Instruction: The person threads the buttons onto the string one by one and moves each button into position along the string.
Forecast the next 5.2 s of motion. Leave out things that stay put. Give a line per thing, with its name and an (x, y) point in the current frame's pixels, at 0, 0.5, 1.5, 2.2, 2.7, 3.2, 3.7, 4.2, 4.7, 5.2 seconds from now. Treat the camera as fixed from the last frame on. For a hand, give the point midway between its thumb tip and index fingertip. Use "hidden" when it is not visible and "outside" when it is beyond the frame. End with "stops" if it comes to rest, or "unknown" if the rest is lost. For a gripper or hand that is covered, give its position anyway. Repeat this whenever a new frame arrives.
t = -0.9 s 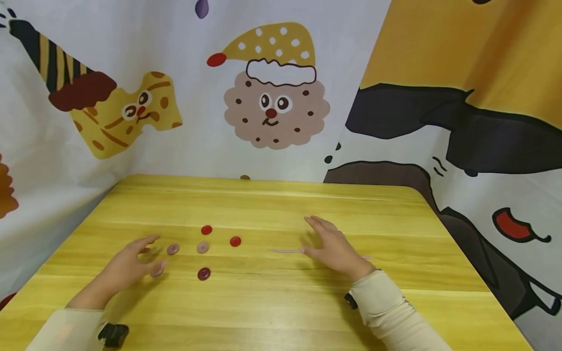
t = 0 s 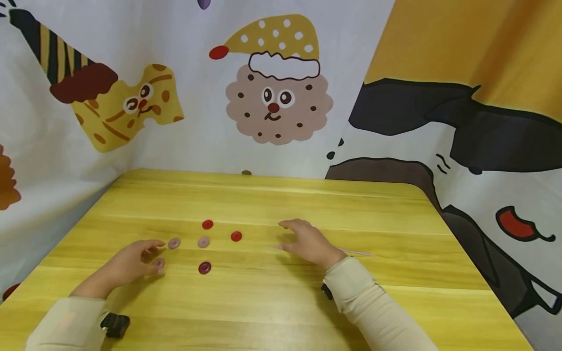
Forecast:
pink button: (159, 264) (159, 264) (159, 264) (161, 265) (162, 262) (173, 251) (190, 241) (207, 235) (224, 230) (246, 227)
thin pink string: (347, 252) (347, 252) (347, 252) (332, 252) (334, 253) (333, 253) (337, 255) (342, 256) (344, 256) (347, 256)
left hand: (164, 259) (165, 262) (164, 267) (164, 268) (165, 266) (176, 253) (194, 243) (210, 237) (227, 231) (250, 229)
right hand: (280, 236) (274, 243) (274, 251) (276, 251) (276, 249) (276, 249) (277, 248) (281, 247) (286, 243) (291, 237)

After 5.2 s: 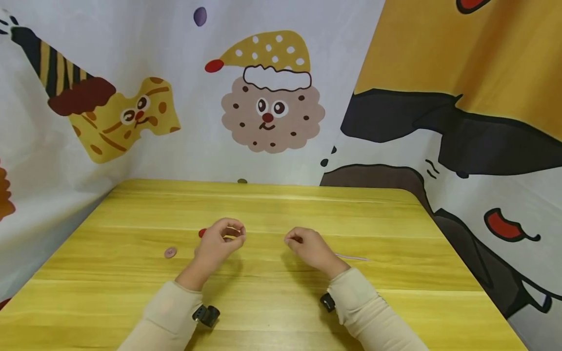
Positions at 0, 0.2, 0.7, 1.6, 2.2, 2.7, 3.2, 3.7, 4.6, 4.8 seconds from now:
pink button: (242, 233) (252, 232) (266, 235) (279, 239) (284, 240) stops
left hand: (246, 235) (255, 235) (270, 237) (282, 242) (287, 243) stops

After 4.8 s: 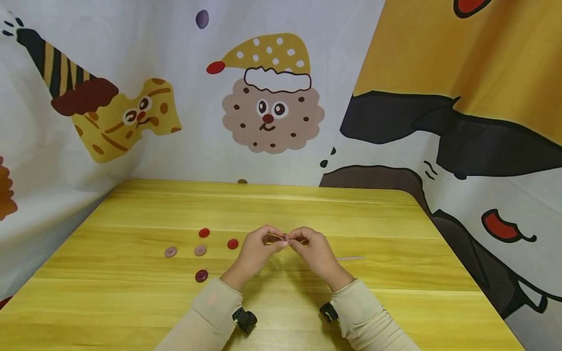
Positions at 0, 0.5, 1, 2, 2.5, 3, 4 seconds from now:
pink button: (286, 238) (287, 237) (288, 237) (288, 238) (287, 238) (289, 240) (299, 240)
thin pink string: (340, 258) (341, 259) (340, 259) (339, 259) (339, 259) (340, 259) (288, 236)

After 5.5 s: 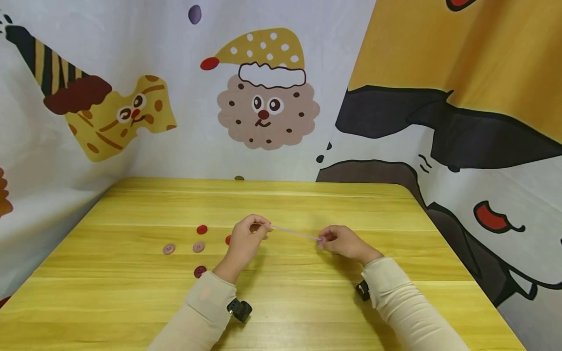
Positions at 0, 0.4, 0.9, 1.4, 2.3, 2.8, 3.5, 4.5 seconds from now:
pink button: (321, 239) (328, 241) (335, 243) (340, 243) (340, 245) (335, 247) hidden (335, 248)
thin pink string: (303, 235) (307, 235) (308, 236) (309, 236) (310, 236) (307, 242) (303, 242) (274, 229)
right hand: (320, 242) (328, 243) (335, 246) (339, 248) (341, 248) (336, 244) (308, 233) (275, 232)

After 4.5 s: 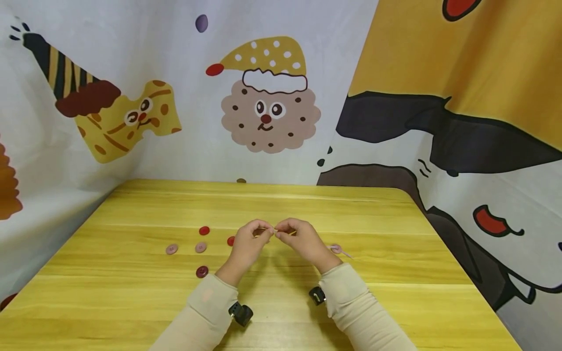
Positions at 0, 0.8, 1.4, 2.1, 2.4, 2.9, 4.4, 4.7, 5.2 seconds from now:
thin pink string: (275, 230) (344, 254) stops
left hand: (275, 230) (262, 221) (233, 220) (215, 232) (208, 241) (205, 258) (205, 275) stops

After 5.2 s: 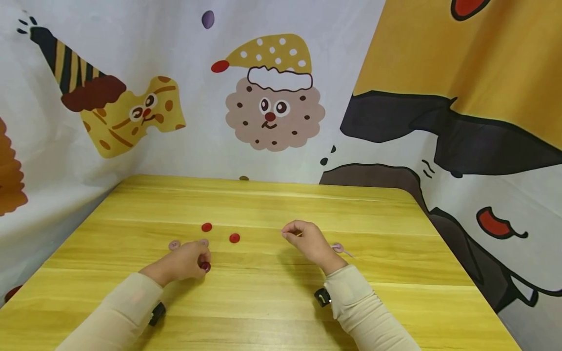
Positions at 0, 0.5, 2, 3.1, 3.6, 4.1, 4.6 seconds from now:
dark maroon button: (205, 266) (204, 264) (211, 243) (251, 228) (260, 226) (268, 227) (275, 229)
left hand: (206, 273) (206, 270) (213, 248) (255, 231) (264, 230) (274, 230) (279, 231)

